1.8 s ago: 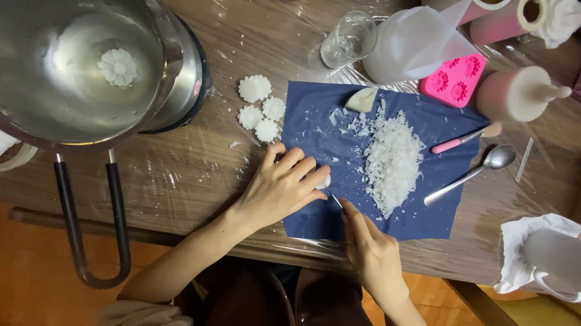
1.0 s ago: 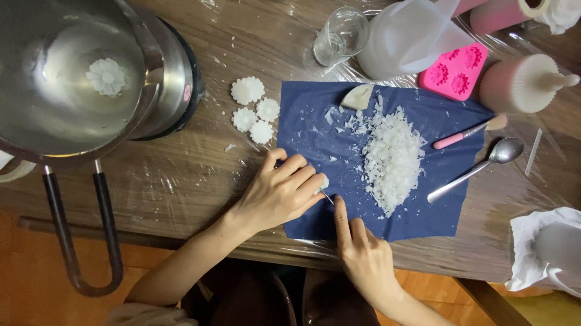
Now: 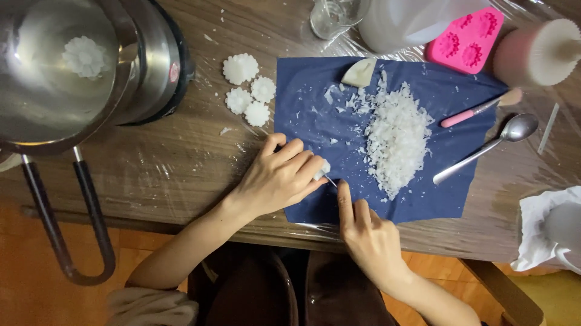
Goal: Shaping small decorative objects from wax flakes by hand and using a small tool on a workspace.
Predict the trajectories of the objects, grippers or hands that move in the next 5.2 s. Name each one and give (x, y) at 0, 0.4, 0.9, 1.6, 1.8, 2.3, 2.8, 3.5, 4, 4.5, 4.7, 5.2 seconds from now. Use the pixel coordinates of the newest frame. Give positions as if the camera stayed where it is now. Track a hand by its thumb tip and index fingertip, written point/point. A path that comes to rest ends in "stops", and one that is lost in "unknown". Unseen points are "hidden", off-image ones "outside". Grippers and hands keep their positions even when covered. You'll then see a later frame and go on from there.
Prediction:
small metal carving tool: (331, 182) hidden hidden hidden hidden hidden hidden (440, 156) (383, 161) (371, 164) (371, 170) (427, 166)
small white wax chunk: (322, 168) (323, 169) (323, 170) (323, 170) (323, 170) (323, 170) (323, 170) (342, 165) (358, 161) (364, 158) (366, 159) (404, 160)
left hand: (328, 174)/(311, 169) (348, 213)/(343, 192) (383, 248)/(371, 220) (378, 238)/(366, 224) (377, 239)/(363, 226) (369, 252)/(360, 231) (359, 237)/(365, 207) (371, 185)/(370, 167) (374, 161)/(362, 152) (376, 162)/(358, 158) (374, 161)/(363, 162) (363, 143)/(370, 156)
right hand: (365, 212)/(344, 183) (368, 221)/(347, 192) (299, 202)/(285, 187) (343, 203)/(336, 201) (349, 206)/(344, 208) (347, 209)/(343, 216) (363, 218)/(352, 184) (441, 117)/(435, 107) (358, 174)/(362, 155) (367, 163)/(371, 163) (369, 168)/(377, 170) (407, 159)/(391, 145)

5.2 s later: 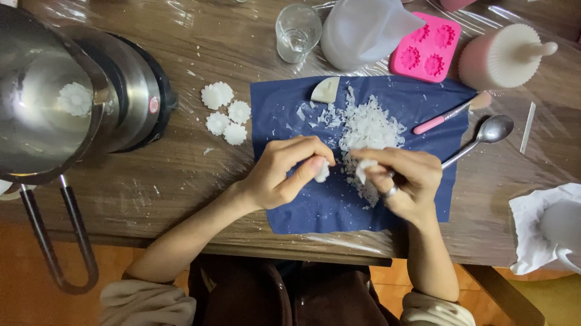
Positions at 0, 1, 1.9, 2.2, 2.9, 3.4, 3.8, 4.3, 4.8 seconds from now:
small metal carving tool: (386, 172) (347, 162) (338, 158) (334, 165) (332, 166) (330, 164) (332, 174) (327, 168) (326, 158)
small white wax chunk: (365, 168) (336, 156) (322, 148) (318, 154) (320, 158) (321, 158) (320, 172) (317, 168) (310, 163)
small white wax fragment: (321, 170) (305, 132) stops
left hand: (322, 155)/(332, 166) (336, 158)/(338, 147) (335, 168)/(339, 138) (341, 168)/(336, 146) (339, 172)/(326, 157) (337, 168)/(330, 157) (338, 177)/(325, 175) (333, 167)/(319, 169) (335, 161)/(315, 167)
right hand: (366, 167)/(353, 155) (343, 154)/(340, 151) (344, 158)/(338, 155) (336, 168)/(334, 163) (337, 169)/(333, 166) (336, 167)/(333, 166) (333, 174)/(331, 180) (331, 169)/(329, 172) (337, 165)/(336, 164)

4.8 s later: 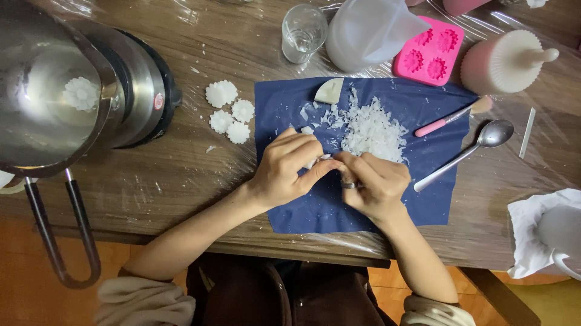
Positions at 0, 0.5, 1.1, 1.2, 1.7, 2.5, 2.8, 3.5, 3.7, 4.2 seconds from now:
small metal carving tool: (329, 158) (334, 164) (341, 164) (335, 165) (331, 165) (328, 163) (332, 161) (341, 154) (341, 156) (342, 160)
small white wax chunk: (312, 162) (319, 157) (323, 152) (325, 153) (324, 157) (322, 160) (321, 159) (318, 148) (322, 151) (332, 152)
left hand: (339, 161)/(317, 166) (341, 166)/(336, 158) (342, 174)/(350, 143) (345, 181)/(351, 142) (340, 166)/(343, 155) (340, 163)/(340, 163) (339, 157)/(339, 158) (323, 157)/(328, 138) (328, 152)/(340, 148) (339, 162)/(346, 146)
right hand: (339, 165)/(339, 164) (342, 167)/(340, 167) (347, 165)/(347, 165) (344, 166)/(341, 166) (342, 167)/(344, 172) (343, 164)/(340, 170) (343, 162)/(340, 167) (352, 158)/(349, 158) stops

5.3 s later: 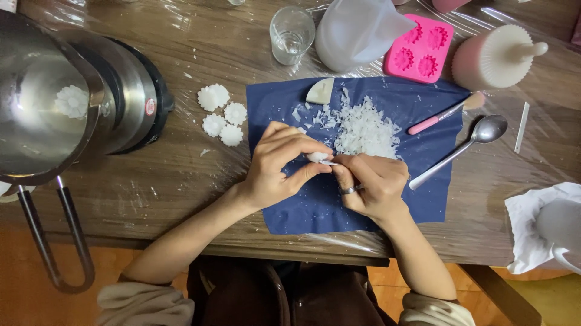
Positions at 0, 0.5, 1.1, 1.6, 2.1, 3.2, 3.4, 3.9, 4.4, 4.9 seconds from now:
small white wax chunk: (318, 157) (317, 158) (318, 165) (320, 162) (319, 157) (313, 160) (312, 162) (311, 157) (316, 161) (319, 171)
left hand: (334, 165)/(332, 151) (327, 160)/(329, 149) (321, 156)/(326, 152) (327, 156)/(331, 148) (327, 160)/(337, 147) (306, 147)/(311, 161) (306, 152)/(315, 161) (311, 163)/(319, 161) (319, 165)/(315, 161) (329, 172)/(316, 167)
right hand: (339, 164)/(336, 166) (337, 164)/(330, 166) (333, 166)/(326, 173) (339, 164)/(337, 169) (336, 166)/(328, 161) (328, 168)/(309, 153) (328, 168)/(310, 155) (327, 167)/(313, 154) (331, 168)/(322, 153) (329, 170)/(321, 155)

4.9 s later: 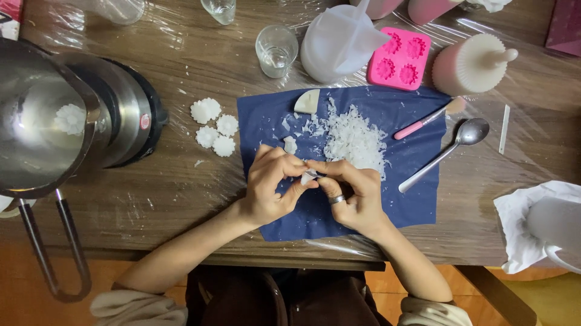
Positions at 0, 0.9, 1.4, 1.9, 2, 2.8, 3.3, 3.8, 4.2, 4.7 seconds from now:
small metal carving tool: (320, 175) (315, 168) (314, 173) (311, 177) (311, 177) (308, 179) (320, 163) (312, 169) (318, 170) (311, 195)
small white wax chunk: (308, 177) (301, 155) (301, 166) (301, 169) (300, 169) (300, 172) (310, 157) (301, 153) (293, 170) (273, 188)
left hand: (317, 178)/(304, 173) (315, 170)/(314, 144) (320, 175)/(323, 151) (324, 183)/(310, 171) (324, 182)/(307, 172) (320, 180)/(302, 179) (305, 157)/(325, 149) (299, 150)/(311, 143) (300, 172)/(296, 162) (289, 188)/(273, 175)
right hand: (317, 175)/(309, 162) (322, 172)/(314, 170) (322, 175)/(315, 180) (317, 177)/(314, 186) (316, 178)/(314, 185) (318, 178)/(315, 184) (328, 165)/(324, 166) (322, 170)/(315, 166) (328, 176)/(327, 172) (319, 214)/(316, 198)

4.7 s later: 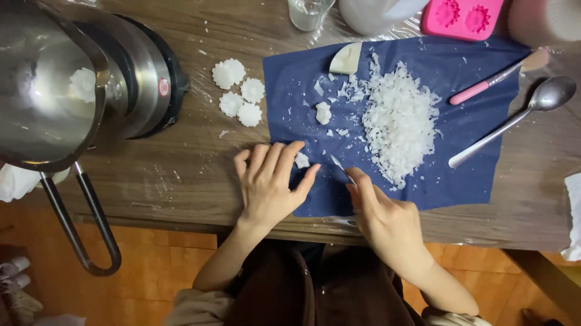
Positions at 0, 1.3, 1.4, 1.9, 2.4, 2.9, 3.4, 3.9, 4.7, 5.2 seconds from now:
small metal carving tool: (343, 169) (315, 167) (315, 166) (324, 189) (322, 187) (323, 183) (333, 158) (323, 162) (321, 169) (319, 164)
left hand: (318, 161)/(301, 147) (305, 159)/(302, 151) (307, 160)/(302, 152) (309, 167)/(304, 160) (309, 170)/(305, 161) (307, 168)/(306, 161) (297, 168)/(299, 152) (296, 167)/(294, 154) (309, 160)/(307, 150) (309, 160)/(310, 156)
right hand: (352, 190)/(349, 172) (354, 204)/(322, 173) (350, 201)/(321, 173) (333, 200)/(318, 175) (329, 199)/(318, 176) (331, 199)/(318, 171) (349, 191)/(339, 165) (341, 191)/(327, 167) (347, 199)/(327, 174) (358, 201)/(327, 173)

